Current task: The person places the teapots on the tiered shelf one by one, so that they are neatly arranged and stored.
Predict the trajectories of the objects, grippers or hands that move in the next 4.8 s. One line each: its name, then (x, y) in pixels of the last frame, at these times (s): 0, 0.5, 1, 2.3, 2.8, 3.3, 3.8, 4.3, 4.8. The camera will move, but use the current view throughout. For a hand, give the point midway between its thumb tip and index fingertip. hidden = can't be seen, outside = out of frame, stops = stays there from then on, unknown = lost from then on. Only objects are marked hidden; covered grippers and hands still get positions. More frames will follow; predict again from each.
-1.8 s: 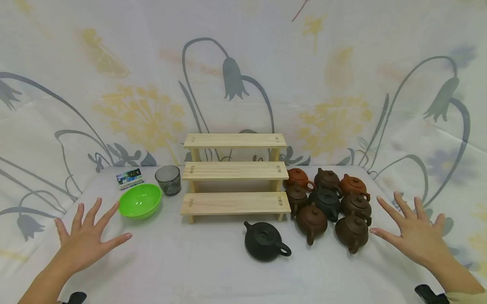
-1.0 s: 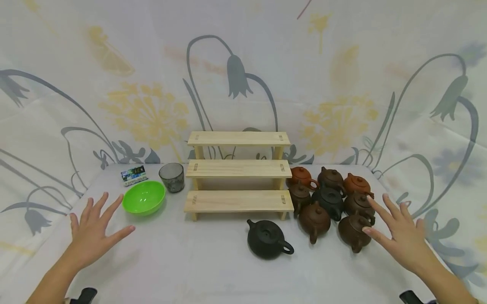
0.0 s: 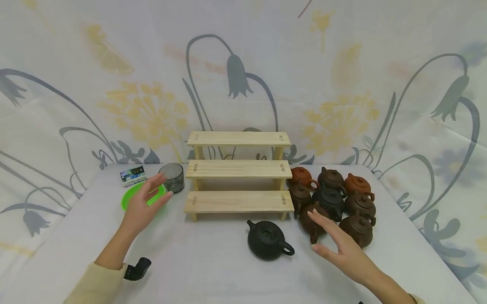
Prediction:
black clay teapot: (266, 240) (266, 240) (266, 240) (257, 233) (246, 211) (234, 178) (221, 146) (212, 134) (209, 131)
left hand: (172, 183) (186, 173) (192, 167) stops
right hand: (310, 227) (296, 240) (288, 246) (282, 239) (273, 218) (257, 188) (235, 157) (219, 143) (210, 142)

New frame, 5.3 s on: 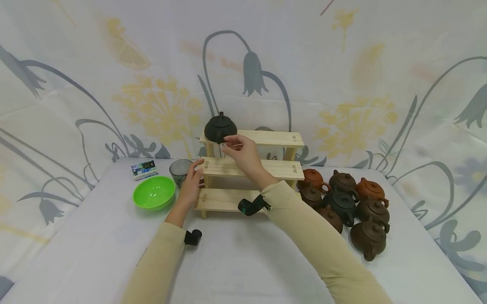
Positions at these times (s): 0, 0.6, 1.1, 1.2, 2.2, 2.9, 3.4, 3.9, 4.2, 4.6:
right hand: (225, 144) (254, 158) (277, 172) (280, 174) (315, 214) (328, 235) (326, 240) (326, 240) (328, 238) (328, 226)

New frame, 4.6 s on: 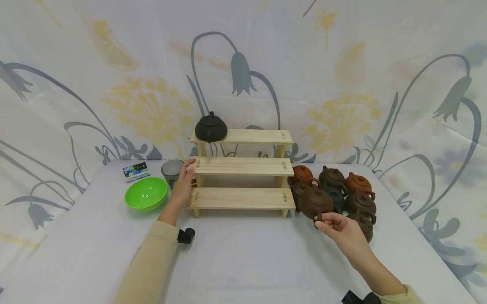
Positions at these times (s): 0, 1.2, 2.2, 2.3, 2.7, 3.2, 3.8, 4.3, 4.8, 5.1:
round reddish-brown clay teapot: (315, 203) (270, 154) (244, 128) stops
right hand: (317, 219) (274, 167) (247, 138) (246, 136) (249, 137) (263, 151) (278, 170) (292, 185) (300, 198) (303, 205)

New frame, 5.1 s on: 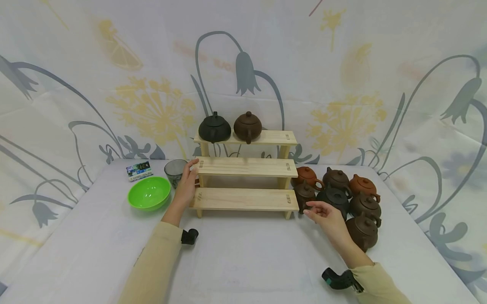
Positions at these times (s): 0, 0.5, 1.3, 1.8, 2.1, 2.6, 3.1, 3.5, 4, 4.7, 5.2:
small dark brown clay teapot: (305, 194) (305, 194) (307, 195) (312, 190) (316, 180) (308, 155) (292, 139) (283, 132) (278, 128) stops
right hand: (307, 206) (304, 209) (307, 210) (313, 202) (318, 191) (311, 166) (297, 150) (288, 141) (283, 137) (302, 149) (318, 163)

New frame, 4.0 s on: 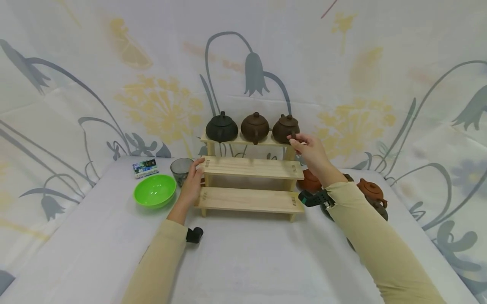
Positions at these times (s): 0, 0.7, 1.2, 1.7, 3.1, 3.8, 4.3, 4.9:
dark brown clay teapot: (375, 240) (375, 240) (375, 240) (375, 240) (375, 240) (378, 242) (385, 237) (377, 223)
right hand: (290, 139) (309, 151) (325, 166) (341, 189) (370, 248) (370, 259) (370, 250) (353, 234)

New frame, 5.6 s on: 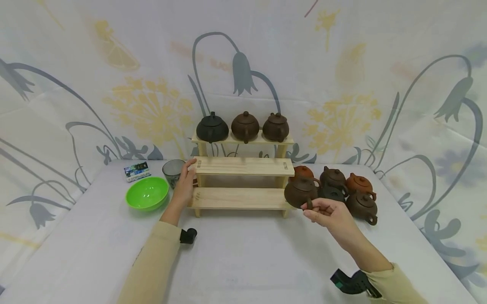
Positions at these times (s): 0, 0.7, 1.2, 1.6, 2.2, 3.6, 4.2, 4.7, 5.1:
dark brown clay teapot: (301, 192) (264, 179) (242, 167) (224, 160) (213, 159) stops
right hand: (305, 210) (267, 198) (244, 184) (225, 176) (211, 174) (263, 181) (291, 187) (306, 195) (320, 200)

